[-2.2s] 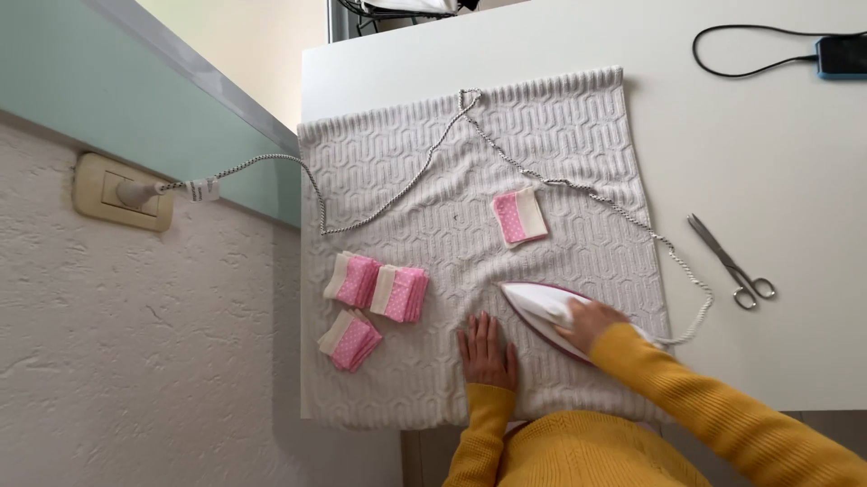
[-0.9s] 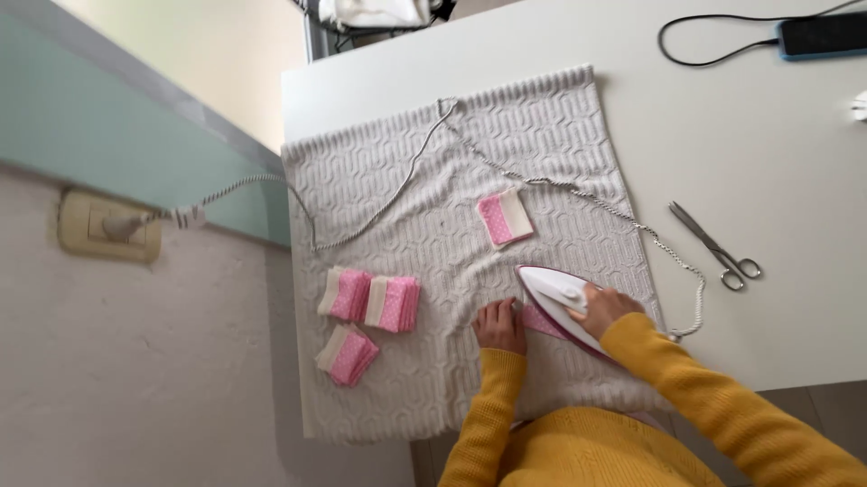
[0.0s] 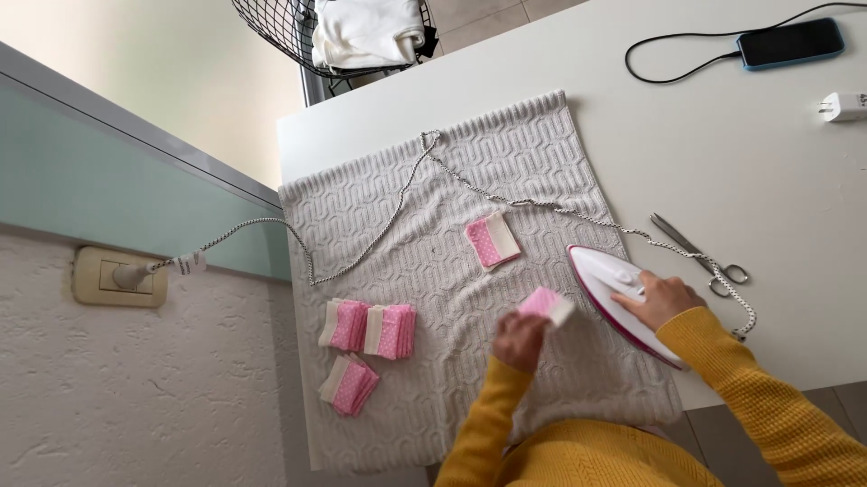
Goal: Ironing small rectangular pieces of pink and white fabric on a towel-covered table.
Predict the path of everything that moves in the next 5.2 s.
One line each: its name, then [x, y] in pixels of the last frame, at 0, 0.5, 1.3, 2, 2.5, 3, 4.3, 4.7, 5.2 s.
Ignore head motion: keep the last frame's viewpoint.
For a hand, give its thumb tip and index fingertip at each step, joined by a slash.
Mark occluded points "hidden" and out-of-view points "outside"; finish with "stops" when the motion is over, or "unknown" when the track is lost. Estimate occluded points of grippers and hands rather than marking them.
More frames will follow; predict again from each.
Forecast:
white and magenta iron: [623, 298] [570, 315] [551, 326] [567, 332] [561, 315] [550, 328] [604, 296] stops
pink and white fabric piece: [547, 307] [536, 340] [536, 340] [536, 340] [536, 340] hidden [554, 324] [539, 316] [495, 240]
left hand: [543, 327]/[544, 320] [525, 365]/[521, 352] [486, 354]/[489, 346] [491, 355]/[492, 349] [485, 352]/[487, 345] [484, 351]/[486, 345] [535, 310]/[528, 309] [522, 305]/[515, 297] [479, 235]/[479, 228]
right hand: [616, 297]/[642, 287] [566, 317]/[583, 302] [553, 339]/[568, 323] [560, 339]/[577, 324] [562, 323]/[578, 307] [554, 335]/[568, 320] [598, 292]/[622, 282] stops

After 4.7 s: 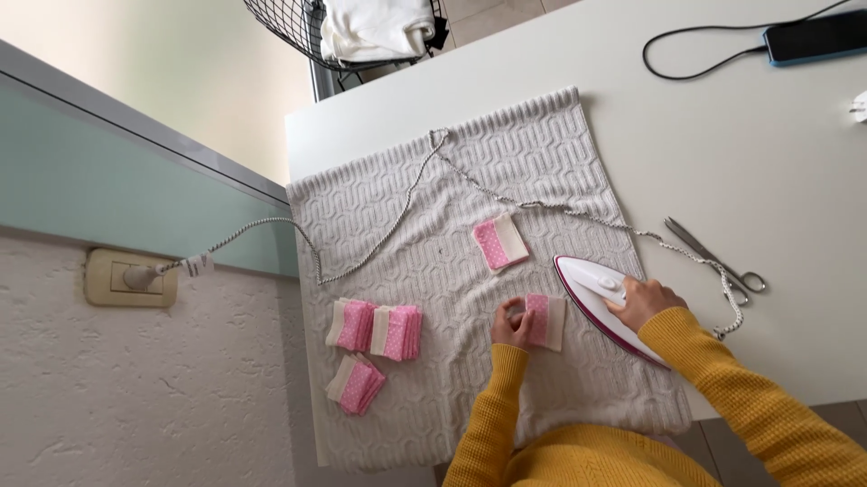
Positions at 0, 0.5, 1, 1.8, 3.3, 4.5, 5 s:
white and magenta iron: [610, 303] [612, 307] [622, 306] [608, 303] [566, 305] [651, 299] [607, 336]
pink and white fabric piece: [543, 321] [501, 243] stops
pink and white fabric piece: [394, 331] [394, 331] [399, 334] [393, 330] [468, 329] [560, 305] [548, 311]
left hand: [527, 309]/[520, 301] [485, 237]/[484, 230] [405, 333]/[393, 330] [397, 337]/[393, 330] [491, 349]/[488, 325] [544, 302]/[539, 297] [536, 317]/[523, 303]
right hand: [605, 299]/[626, 288] [608, 303]/[629, 291] [613, 300]/[634, 286] [606, 299]/[628, 289] [546, 292]/[566, 273] [638, 298]/[668, 286] [599, 345]/[621, 325]

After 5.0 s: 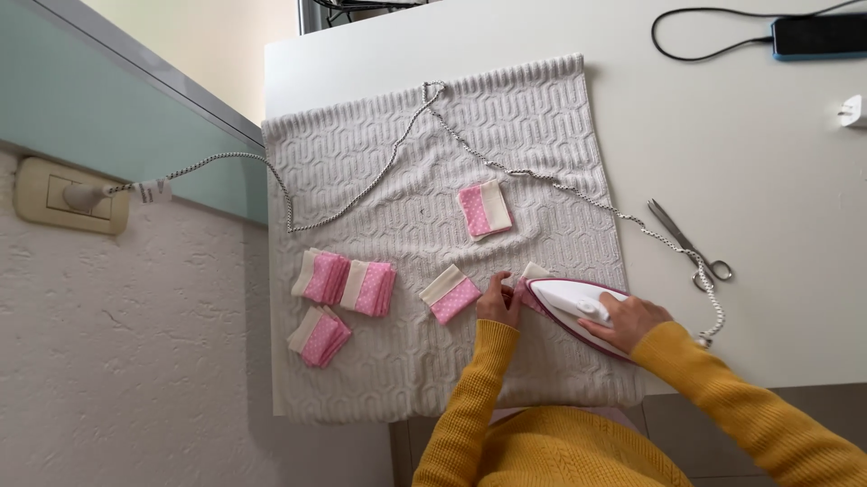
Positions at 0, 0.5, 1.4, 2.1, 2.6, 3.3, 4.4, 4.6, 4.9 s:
white and magenta iron: [589, 314] [565, 308] [641, 341] [590, 313] [561, 298] [565, 313] [631, 275] [629, 279] [619, 289]
pink and white fabric piece: [534, 284] [518, 295] [562, 291] [537, 295] [520, 301] [520, 301] [552, 287] [553, 276] [560, 305]
left hand: [521, 289]/[509, 274] [501, 316]/[495, 305] [543, 270]/[531, 255] [529, 306]/[509, 294] [514, 319]/[498, 304] [506, 315]/[502, 304] [528, 292]/[516, 282] [530, 287]/[525, 279] [538, 331]/[547, 319]
right hand: [580, 322]/[603, 305] [557, 313]/[581, 303] [633, 350]/[650, 334] [585, 319]/[607, 303] [558, 305]/[578, 289] [561, 316]/[581, 300] [625, 271]/[652, 261] [625, 273]/[651, 266] [614, 289]/[638, 277]

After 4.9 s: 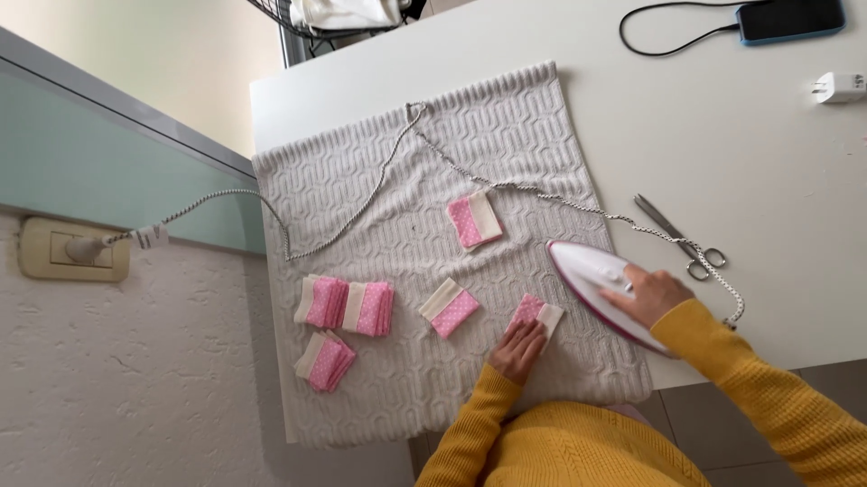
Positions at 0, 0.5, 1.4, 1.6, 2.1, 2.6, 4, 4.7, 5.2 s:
white and magenta iron: [608, 291] [563, 322] [557, 346] [573, 330] [598, 288] [599, 293] [598, 293] [611, 282] [581, 299]
pink and white fabric piece: [536, 318] [503, 326] [503, 326] [503, 326] [535, 333] [537, 316] [482, 208] [474, 219] [474, 219]
pink and white fabric piece: [448, 307] [448, 307] [448, 307] [448, 307] [448, 307] [448, 307] hidden [465, 312] [518, 304]
left hand: [533, 341]/[541, 328] [524, 380]/[528, 369] [491, 367]/[487, 358] [493, 357]/[489, 349] [547, 315]/[543, 296] [532, 294]/[527, 286] [494, 213]/[466, 186] [463, 307]/[448, 299] [517, 308]/[482, 283]
right hand: [603, 292]/[626, 277] [565, 329]/[581, 315] [553, 358]/[572, 341] [569, 335]/[588, 321] [591, 283]/[619, 273] [593, 282]/[618, 273] [592, 292]/[618, 282] [603, 281]/[630, 272] [576, 304]/[595, 284]

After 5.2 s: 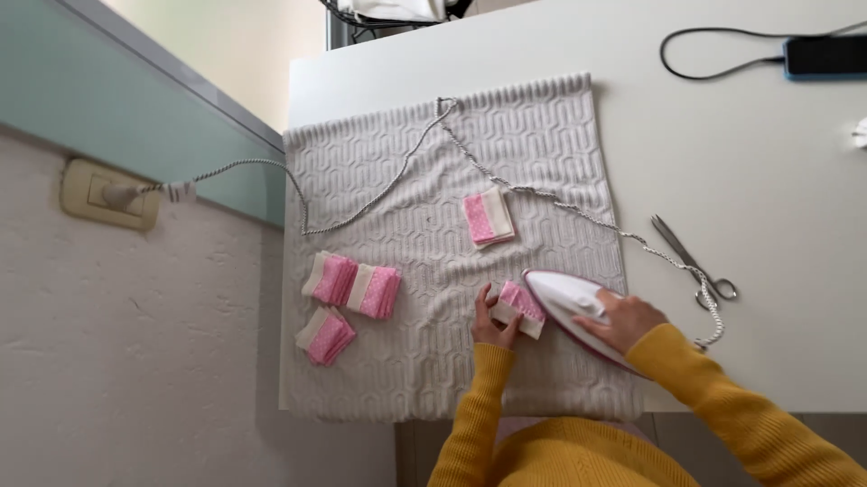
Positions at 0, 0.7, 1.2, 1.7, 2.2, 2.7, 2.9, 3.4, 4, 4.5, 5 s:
white and magenta iron: [583, 314] [554, 324] [553, 319] [541, 308] [556, 322] [571, 318] [605, 311] [598, 316] [556, 323] [555, 324] [576, 323]
pink and white fabric piece: [519, 310] [483, 323] [479, 324] [479, 321] [477, 321] [500, 314] [511, 313] [513, 325] [498, 329] [489, 329] [495, 322]
left hand: [518, 315]/[487, 286] [509, 344]/[503, 328] [509, 343]/[503, 327] [510, 344]/[504, 328] [508, 338]/[501, 323] [508, 309]/[489, 296] [511, 310]/[493, 298] [517, 339]/[518, 335] [514, 345]/[511, 327] stops
right hand: [576, 318]/[599, 302] [550, 324]/[572, 310] [546, 314]/[567, 302] [542, 310]/[563, 296] [547, 315]/[567, 298] [566, 316]/[590, 304] [598, 303]/[625, 292] [594, 316]/[618, 299] [552, 325]/[574, 312] [548, 320]/[570, 304] [575, 320]/[596, 308]

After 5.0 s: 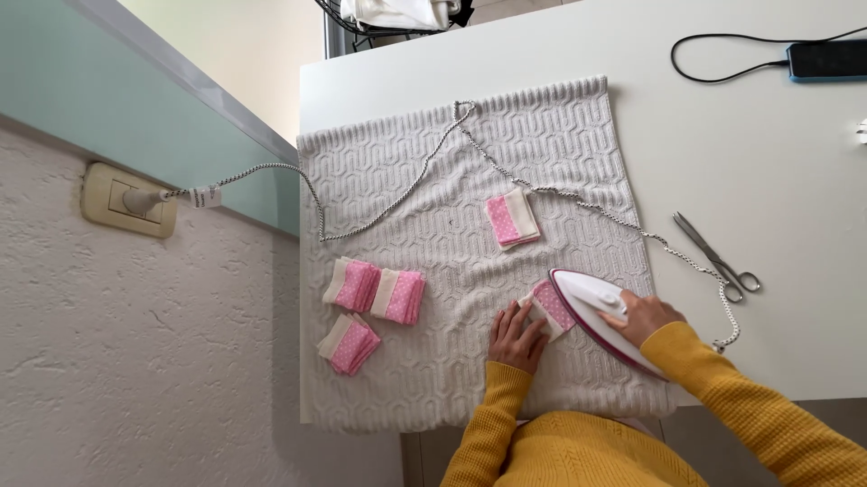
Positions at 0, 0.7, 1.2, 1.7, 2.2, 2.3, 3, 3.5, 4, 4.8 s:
white and magenta iron: [604, 315] [584, 337] [581, 307] [605, 318] [624, 307] [624, 306] [618, 311] [617, 301] [618, 307] [631, 303]
pink and white fabric piece: [549, 310] [549, 299] [549, 299] [553, 299] [560, 300] [563, 297] [561, 302] [535, 267] [523, 217] [522, 216]
left hand: [547, 338]/[542, 322] [511, 313]/[506, 298] [534, 295]/[521, 297] [535, 294]/[522, 298] [546, 297]/[532, 291] [550, 287]/[534, 283] [549, 284]/[537, 284] [518, 259]/[518, 254] [512, 214]/[510, 208] [416, 305]/[407, 287]
right hand: [605, 312]/[623, 300] [582, 335]/[599, 322] [586, 312]/[605, 298] [607, 320]/[623, 305] [623, 303]/[647, 297] [622, 307]/[645, 301] [611, 313]/[636, 301] [614, 300]/[637, 292] [615, 305]/[639, 296] [623, 300]/[648, 292]

